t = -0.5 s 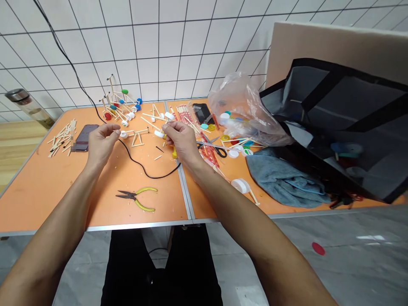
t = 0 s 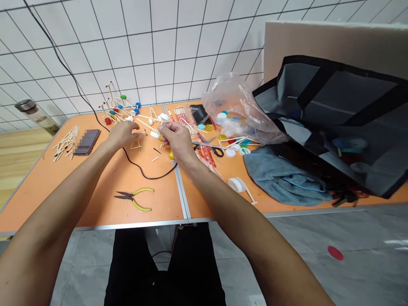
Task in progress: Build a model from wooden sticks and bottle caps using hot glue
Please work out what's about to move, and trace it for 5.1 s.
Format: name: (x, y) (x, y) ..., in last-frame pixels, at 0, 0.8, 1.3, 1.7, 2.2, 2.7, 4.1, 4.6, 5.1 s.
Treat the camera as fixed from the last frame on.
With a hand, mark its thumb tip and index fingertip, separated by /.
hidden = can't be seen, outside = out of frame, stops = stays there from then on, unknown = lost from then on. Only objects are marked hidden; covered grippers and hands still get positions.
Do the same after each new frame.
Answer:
wooden stick axle frame with two white cap wheels: (156, 125) (153, 128) (148, 130) (145, 141) (151, 152) (153, 153) (140, 155) stops
left hand: (138, 136)/(138, 131) (137, 137)/(139, 137) (135, 132)/(135, 131) (140, 136)/(141, 133) (141, 140)/(146, 133) (142, 152)/(147, 136) (143, 147)/(150, 137) stops
right hand: (153, 123)/(161, 131) (150, 127)/(158, 134) (145, 129)/(155, 135) (143, 138)/(148, 144) (141, 153)/(156, 157) (144, 153)/(157, 158) (137, 153)/(144, 160) stops

